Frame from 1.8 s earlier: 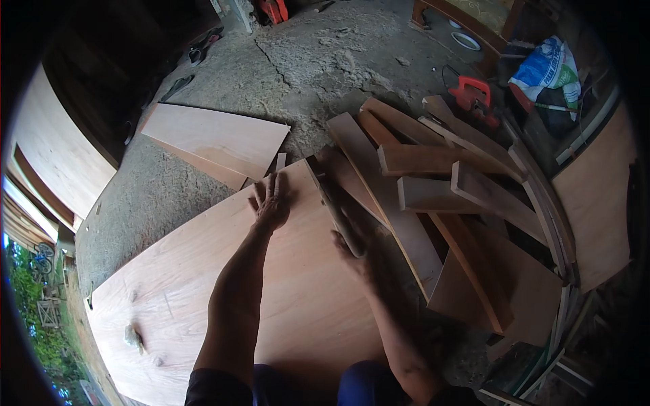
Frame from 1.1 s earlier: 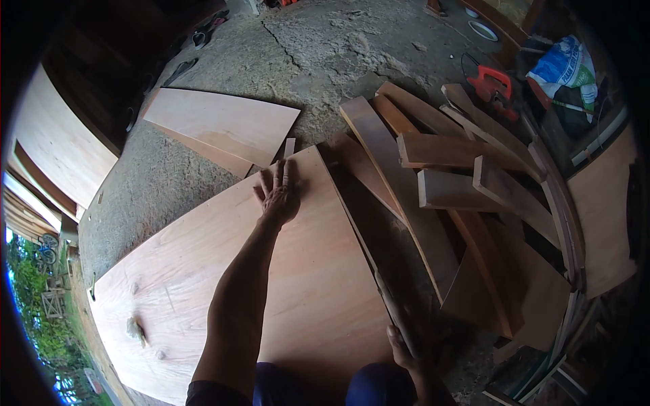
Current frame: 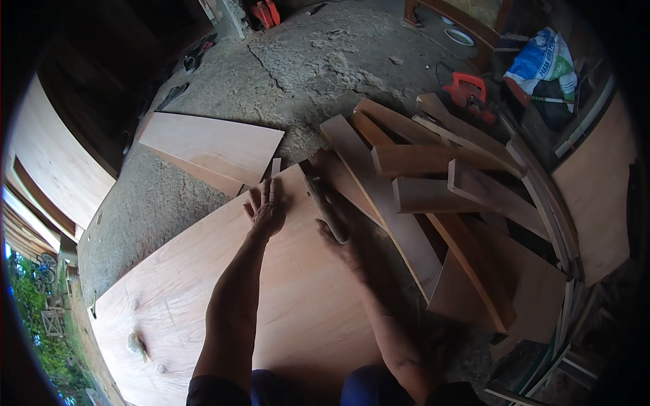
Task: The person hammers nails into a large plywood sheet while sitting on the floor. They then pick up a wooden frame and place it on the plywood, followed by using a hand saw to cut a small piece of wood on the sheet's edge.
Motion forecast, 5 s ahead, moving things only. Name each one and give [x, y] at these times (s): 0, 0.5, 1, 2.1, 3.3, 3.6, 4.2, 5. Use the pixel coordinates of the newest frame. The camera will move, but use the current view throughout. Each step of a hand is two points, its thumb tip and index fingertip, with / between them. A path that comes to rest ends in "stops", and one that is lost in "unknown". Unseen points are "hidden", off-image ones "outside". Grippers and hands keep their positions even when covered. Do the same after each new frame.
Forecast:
hand saw with wooden handle: [323, 203] [318, 201] [321, 223] [366, 313] [326, 206] [344, 283] [320, 200] [352, 295]
right hand: [323, 231]/[332, 204] [321, 228]/[327, 201] [328, 259]/[334, 232] [367, 336]/[371, 309] [328, 239]/[333, 221] [350, 310]/[353, 285] [329, 240]/[334, 219] [354, 323]/[358, 292]

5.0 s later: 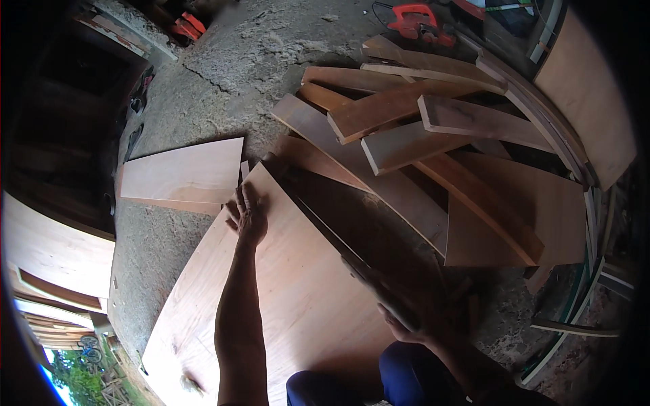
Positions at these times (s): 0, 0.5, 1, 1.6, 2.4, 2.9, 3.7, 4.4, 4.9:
hand saw with wooden handle: [364, 276] [350, 256] [330, 235] [304, 185] [346, 246] [329, 232] [373, 287] [305, 194] [296, 192]
left hand: [262, 199]/[243, 186] [270, 203]/[252, 189] [267, 197]/[248, 184] [281, 189]/[263, 176] [270, 195]/[251, 182] [270, 191]/[249, 179] unknown
right hand: [375, 305]/[369, 272] [366, 283]/[360, 255] [351, 266]/[346, 239] [320, 214]/[319, 189] [364, 274]/[356, 243] [347, 258]/[344, 239] [386, 309]/[380, 279] [322, 228]/[320, 197] [314, 224]/[312, 197]

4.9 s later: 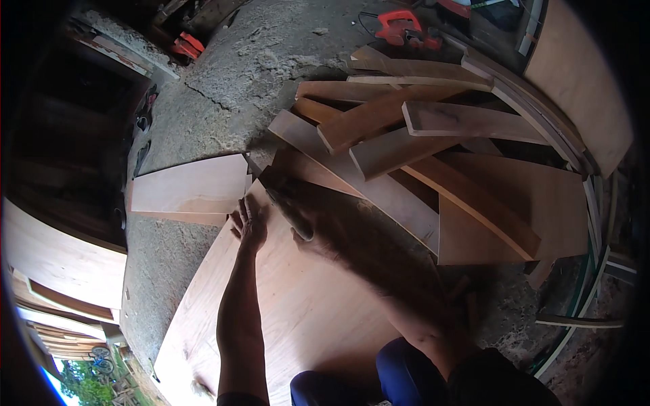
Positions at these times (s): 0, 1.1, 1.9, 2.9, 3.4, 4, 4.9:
hand saw with wooden handle: [284, 205] [317, 252] [294, 216] [300, 225] [336, 255] [379, 280] [431, 264]
left hand: [264, 208]/[246, 197] [254, 215]/[236, 204] [259, 209]/[241, 197] [258, 212]/[238, 202] [262, 210]/[242, 200] [262, 211]/[243, 200] [359, 333]/[356, 324]
right hand: [302, 233]/[299, 209] [340, 279]/[327, 250] [316, 246]/[312, 219] [326, 259]/[318, 232] [358, 279]/[352, 253] [399, 317]/[397, 295] [441, 288]/[442, 262]

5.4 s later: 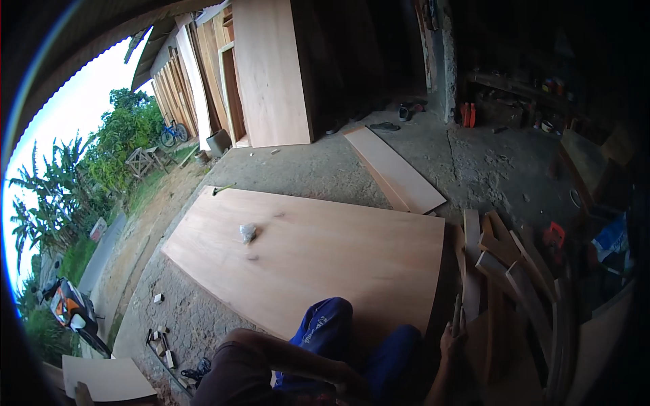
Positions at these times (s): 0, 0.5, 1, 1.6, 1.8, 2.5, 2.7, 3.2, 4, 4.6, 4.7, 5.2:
hand saw with wooden handle: [457, 313] [456, 308] [445, 312] [373, 295] [310, 297] [187, 280] [183, 285] [172, 244] [315, 273] [412, 283] [432, 301] [472, 339]
left hand: outside/[372, 405] outside outside/[335, 405] [247, 396]/[261, 396] [201, 397]/[217, 396] [145, 363]/[166, 362] [164, 367]/[186, 365] [90, 324]/[99, 328] [66, 310]/[87, 326] [145, 362]/[154, 368] [192, 374]/[206, 370] [252, 385]/[259, 383]
right hand: [449, 326]/[460, 314] [446, 321]/[459, 305] [431, 327]/[447, 304] [366, 351]/[361, 351] [305, 397]/[297, 387] [176, 336]/[190, 326] [164, 339]/[182, 329] [134, 377]/[143, 352] [286, 273]/[307, 286] [437, 300]/[436, 289] [459, 316]/[466, 287] [481, 356]/[485, 323]

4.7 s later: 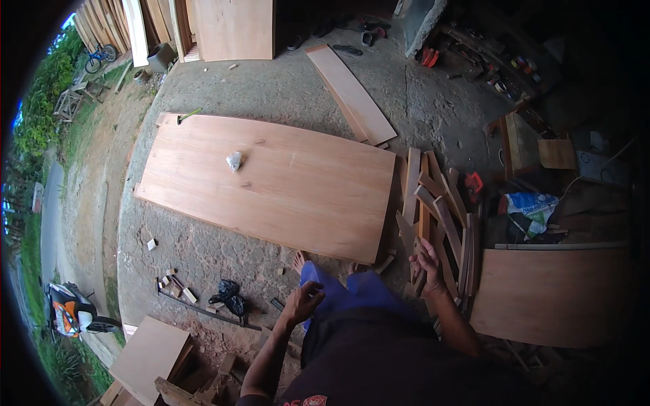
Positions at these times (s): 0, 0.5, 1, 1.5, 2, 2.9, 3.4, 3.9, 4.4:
hand saw with wooden handle: [410, 247] [417, 252] [420, 219] [398, 202] [377, 203] [426, 219] [422, 200] [415, 160] [416, 137]
left hand: [323, 295]/[320, 290] [320, 287]/[316, 284] [255, 288]/[258, 289] [300, 324]/[303, 323] [302, 331]/[306, 330] [273, 283]/[276, 282] [296, 311]/[299, 311] [315, 246]/[316, 248] [327, 174]/[329, 178]
right hand: [420, 256]/[420, 242] [421, 261]/[422, 245] [429, 231]/[432, 215] [408, 205]/[408, 188] [392, 205]/[391, 190] [432, 229]/[437, 213] [423, 211]/[428, 196] [420, 155]/[421, 149] [423, 133]/[427, 126]

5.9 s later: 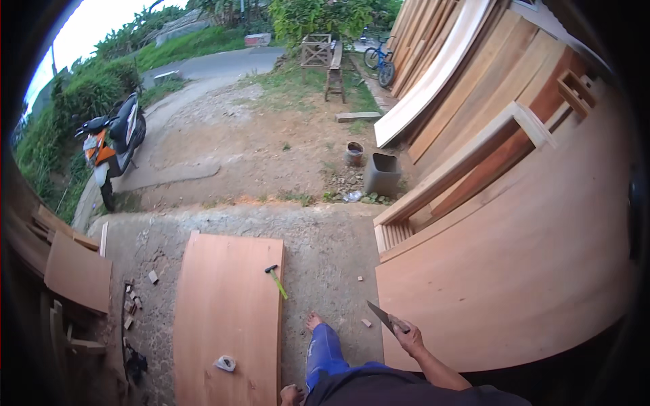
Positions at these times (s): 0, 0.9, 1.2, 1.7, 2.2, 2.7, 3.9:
hand saw with wooden handle: [386, 318] [286, 214] [275, 217] [247, 226] [249, 220] [247, 224] [217, 230]
left hand: [294, 382]/[298, 382] [283, 311]/[287, 313] [271, 282]/[269, 285] [283, 302]/[278, 301] [250, 296]/[247, 301] [259, 280]/[249, 281] [194, 242]/[186, 249]
right hand: [395, 327]/[397, 321] [305, 214]/[306, 209] [294, 219]/[295, 213] [270, 231]/[267, 225] [272, 227]/[268, 219] [267, 230]/[265, 223] [235, 235]/[233, 227]

